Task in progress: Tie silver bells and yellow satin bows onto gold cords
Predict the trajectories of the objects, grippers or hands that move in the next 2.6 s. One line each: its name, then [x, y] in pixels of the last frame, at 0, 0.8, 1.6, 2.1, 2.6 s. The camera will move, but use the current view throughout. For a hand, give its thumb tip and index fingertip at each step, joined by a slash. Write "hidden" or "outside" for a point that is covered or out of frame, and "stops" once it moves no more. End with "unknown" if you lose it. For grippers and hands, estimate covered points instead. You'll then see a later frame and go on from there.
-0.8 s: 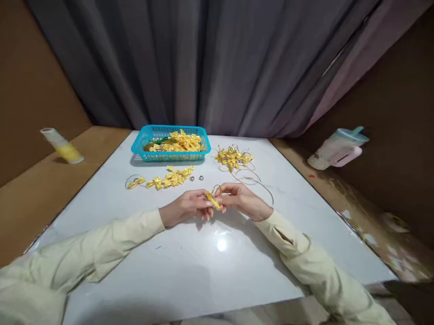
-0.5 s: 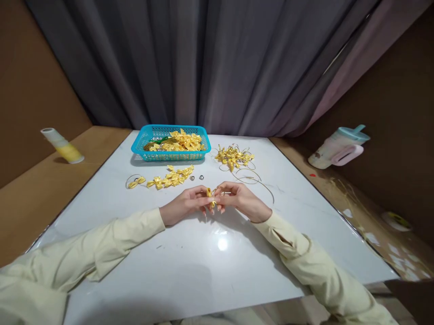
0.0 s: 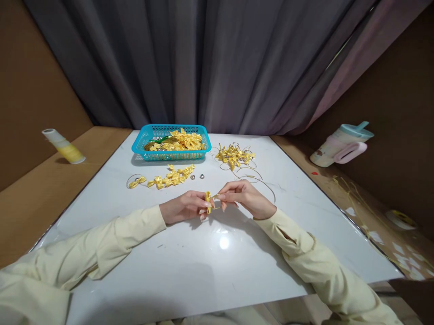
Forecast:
yellow satin bow with gold cord loop: [208, 201] [206, 192] [207, 194] [207, 193] [228, 181]
left hand: [211, 205]/[214, 207] [208, 191]/[212, 193] [210, 195]/[209, 195] [209, 193]/[209, 194] [209, 186]/[214, 189]
right hand: [219, 197]/[218, 200] [222, 195]/[216, 193] [222, 191]/[216, 187] [223, 195]/[216, 189] [235, 168]/[232, 163]

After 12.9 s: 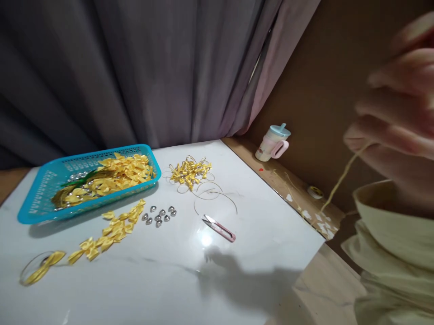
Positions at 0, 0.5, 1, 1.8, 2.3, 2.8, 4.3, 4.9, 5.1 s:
needle with yellow thread: hidden hidden hidden [169, 137] [200, 119] [219, 115] hidden [170, 238] [183, 214]
yellow satin bow: [139, 208] [139, 208] [139, 208] [139, 208] [139, 208] [139, 208] [139, 207] [147, 209] [160, 225]

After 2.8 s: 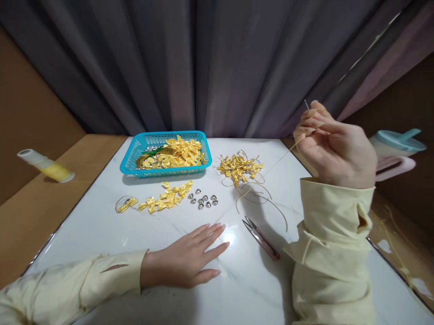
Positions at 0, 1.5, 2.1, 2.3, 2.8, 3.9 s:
needle with yellow thread: [307, 105] hidden [210, 225] [227, 208] [217, 230] hidden
yellow satin bow: [187, 186] [187, 187] [196, 191] [205, 210] [209, 213] [216, 217]
left hand: [215, 275]/[229, 245] [183, 186]/[189, 184] [199, 193]/[198, 194] [208, 209]/[209, 215] [212, 213]/[208, 211] [211, 216]/[213, 220]

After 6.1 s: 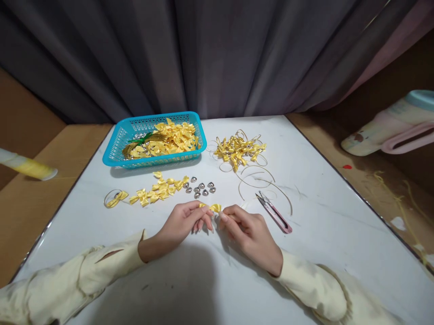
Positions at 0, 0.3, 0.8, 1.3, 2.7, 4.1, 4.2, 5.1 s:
right hand: [222, 216]/[222, 227] [220, 218]/[218, 227] [220, 219]/[219, 230] [220, 219]/[219, 230] [218, 218]/[216, 230] [222, 225]/[214, 226] [221, 223]/[214, 223] [221, 229]/[216, 237]

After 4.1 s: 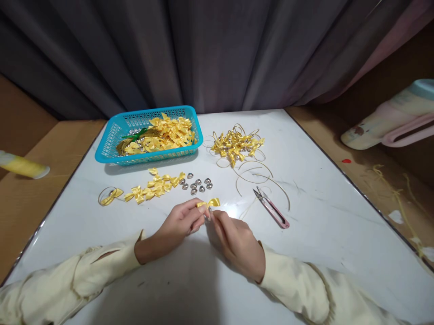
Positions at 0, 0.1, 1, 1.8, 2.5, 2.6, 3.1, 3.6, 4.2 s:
yellow satin bow: [208, 204] [207, 203] [206, 205] [207, 206] [214, 208] [213, 209] [214, 206] [210, 212] [211, 213]
left hand: [206, 204]/[204, 219] [206, 204]/[204, 219] [206, 208]/[202, 218] [206, 207]/[201, 221] [212, 213]/[206, 209] [212, 217]/[208, 213] [210, 214]/[213, 216] [206, 207]/[208, 219] [210, 212]/[214, 219]
right hand: [218, 221]/[210, 223] [217, 219]/[210, 220] [217, 225]/[212, 233] [216, 217]/[213, 220] [217, 220]/[215, 225] [214, 223]/[212, 226] [210, 226]/[202, 221] [221, 205]/[223, 195] [221, 212]/[226, 201]

